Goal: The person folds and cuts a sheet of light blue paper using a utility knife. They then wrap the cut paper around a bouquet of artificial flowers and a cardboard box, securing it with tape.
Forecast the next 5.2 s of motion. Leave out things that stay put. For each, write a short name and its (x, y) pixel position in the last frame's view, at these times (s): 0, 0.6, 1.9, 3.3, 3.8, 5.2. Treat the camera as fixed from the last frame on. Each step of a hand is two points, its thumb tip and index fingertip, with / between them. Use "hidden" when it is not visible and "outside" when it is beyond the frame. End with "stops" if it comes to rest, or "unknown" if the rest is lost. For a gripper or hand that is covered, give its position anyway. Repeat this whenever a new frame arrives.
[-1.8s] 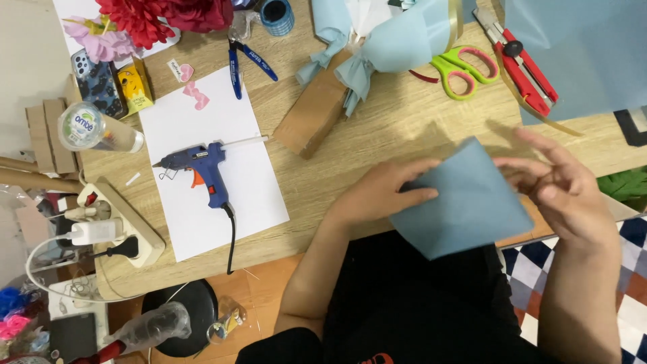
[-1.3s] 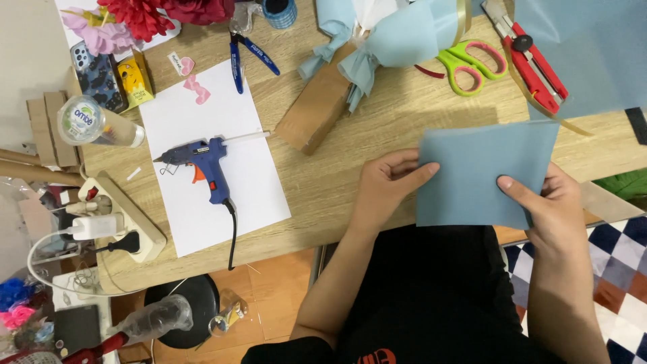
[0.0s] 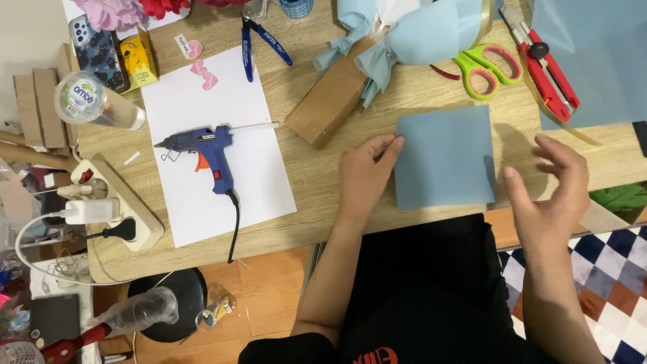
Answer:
light blue paper sheet: (445, 158) (434, 156) stops
red utility knife: (543, 65) (543, 65) (543, 65) (543, 65) (543, 65) (635, 59)
left hand: (402, 141)/(404, 141) (402, 143)/(391, 134) (393, 156)/(385, 138) (454, 153)/(469, 123) (464, 147)/(469, 125) (478, 163)/(475, 120)
right hand: (511, 165)/(542, 141) (452, 175)/(461, 132) (452, 170)/(461, 131) (449, 169)/(459, 128) (472, 185)/(479, 137) outside/(632, 31)

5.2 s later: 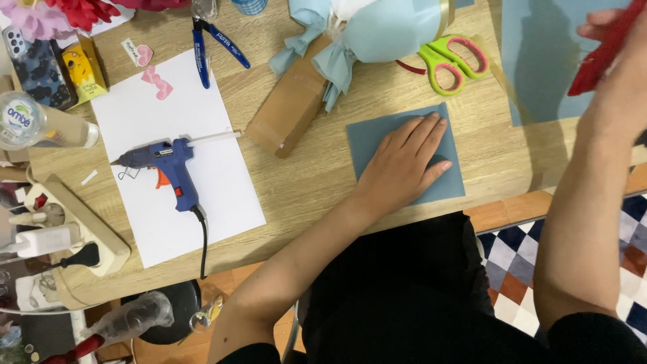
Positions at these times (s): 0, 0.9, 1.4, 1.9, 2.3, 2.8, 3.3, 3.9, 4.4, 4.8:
red utility knife: (605, 51) (467, 239) (472, 235) (472, 232) (477, 236) (479, 229) (482, 215) (482, 189) (479, 161) (476, 142)
left hand: (449, 165)/(443, 121) (453, 169)/(449, 128) (455, 179)/(449, 128) (454, 180)/(450, 127) (454, 181)/(450, 127) (456, 182)/(450, 126) (443, 167)/(449, 127) (448, 169)/(449, 127) stops
right hand: outside/(602, 18) (468, 267)/(473, 229) (469, 262)/(479, 226) (475, 257)/(482, 225) (479, 262)/(486, 229) (484, 255)/(487, 220) (489, 239)/(490, 203) (492, 211)/(489, 178) (492, 183)/(489, 149) (488, 165)/(482, 130)

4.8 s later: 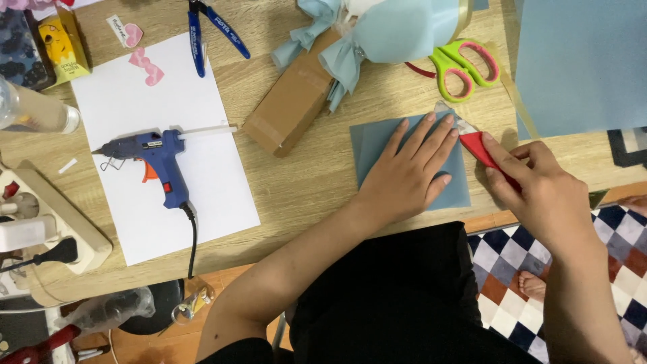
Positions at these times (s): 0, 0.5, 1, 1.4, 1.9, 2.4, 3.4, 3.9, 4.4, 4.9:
light blue paper sheet: (409, 165) (409, 165) (404, 164) (380, 150) (376, 165) (351, 164) (342, 168) (342, 168) (374, 194) (396, 230)
light blue paper square: hidden hidden hidden (438, 165) (445, 139) (453, 164) (448, 80) (449, 49) stops
red utility knife: (482, 152) (493, 152) (541, 83) stops
green and pink scissors: (457, 65) (457, 65) (457, 65) (457, 65) (457, 65) (457, 65) (460, 44) (453, 49) stops
left hand: (451, 177)/(458, 132) (450, 178)/(456, 132) (415, 160)/(428, 162) (404, 147)/(411, 137) (382, 194)/(367, 146) (358, 195)/(357, 159) (468, 75)/(457, 74) (486, 81)/(494, 47) (303, 223)/(326, 228) (412, 279)/(400, 221)
right hand: (491, 175)/(487, 139) (495, 187)/(500, 132) (543, 97)/(556, 97) (472, 171)/(473, 153) (442, 177)/(460, 120) (431, 205)/(454, 158) (471, 106)/(473, 85) (454, 138)/(455, 124) (388, 237)/(371, 219) (416, 274)/(419, 267)

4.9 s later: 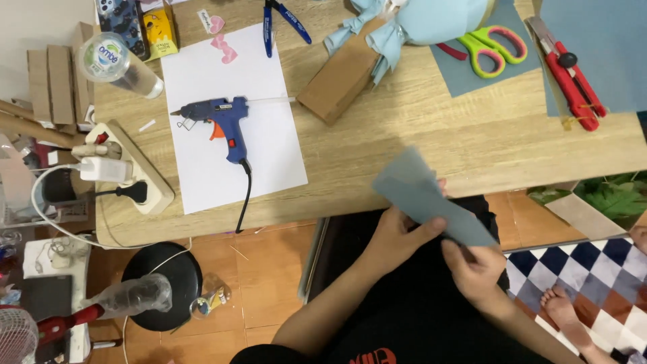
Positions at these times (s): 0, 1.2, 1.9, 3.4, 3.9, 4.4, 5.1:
light blue paper sheet: (430, 200) (482, 237) (484, 239) (494, 251) (500, 251) (486, 246) (487, 249)
left hand: (450, 223)/(437, 183) (466, 282)/(457, 229) (454, 266)/(457, 259) (458, 270)/(458, 264) (457, 271)/(459, 262) (452, 261)/(450, 249) (458, 270)/(458, 247)
right hand: (448, 244)/(452, 236) (479, 260)/(482, 248) (480, 263)/(486, 246) (474, 266)/(472, 257) (465, 260)/(479, 250) (520, 275)/(561, 254) (495, 277)/(492, 262)

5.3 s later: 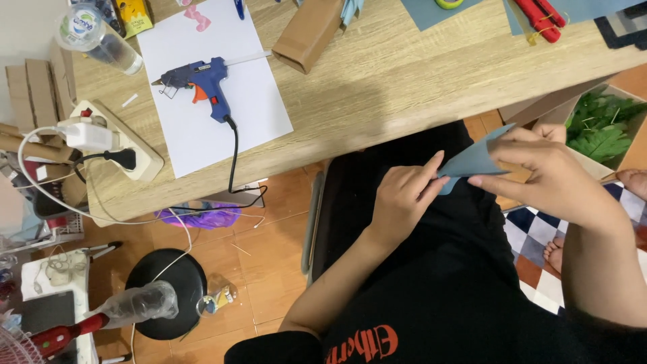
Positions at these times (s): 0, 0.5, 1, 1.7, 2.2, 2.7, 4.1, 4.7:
light blue paper sheet: (473, 160) (477, 158) (481, 156) (465, 138) (460, 143) (460, 141) (450, 147) (432, 119)
left hand: (445, 179)/(441, 157) (446, 175)/(444, 151) (451, 177)/(448, 153) (441, 170)/(427, 140) (442, 168)/(429, 155) (444, 173)/(429, 159) (438, 168)/(426, 160) (423, 140)/(409, 127)
right hand: (478, 188)/(490, 179) (475, 167)/(464, 165) (469, 174)/(471, 169) (457, 166)/(455, 151) (439, 165)/(447, 146) (438, 163)/(447, 148) (437, 166)/(444, 156) (441, 148)/(434, 138)

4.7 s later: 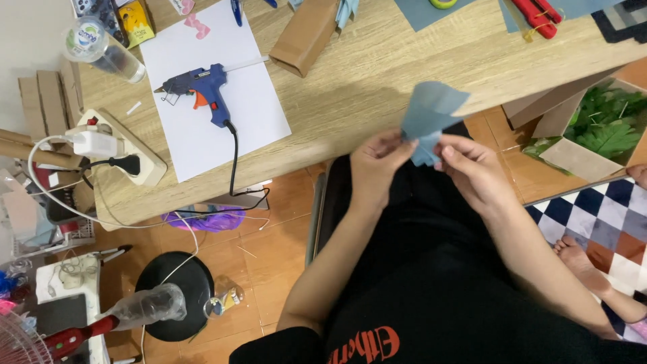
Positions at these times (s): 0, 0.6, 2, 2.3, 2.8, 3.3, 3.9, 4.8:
light blue paper sheet: (430, 118) (292, 5) (447, 25) (457, 30) (454, 20) (447, 39) (451, 57) (452, 64)
blue-wrapped flower bouquet on cardboard box: (310, 31) outside outside outside (399, 4) (395, 20) (399, 42) (396, 48)
left hand: (421, 139)/(407, 126) (285, 46)/(267, 44) (417, 43)/(412, 46) (414, 43)/(416, 45) (376, 14)/(320, 36) (408, 56)/(385, 47) (431, 76)/(409, 58) (435, 77)/(412, 62)
right hand: (440, 147)/(433, 137) (317, 81)/(328, 71) (430, 69)/(434, 56) (432, 66)/(444, 45) (434, 50)/(436, 45) (427, 69)/(432, 61) (440, 79)/(447, 75) (448, 68)/(460, 58)

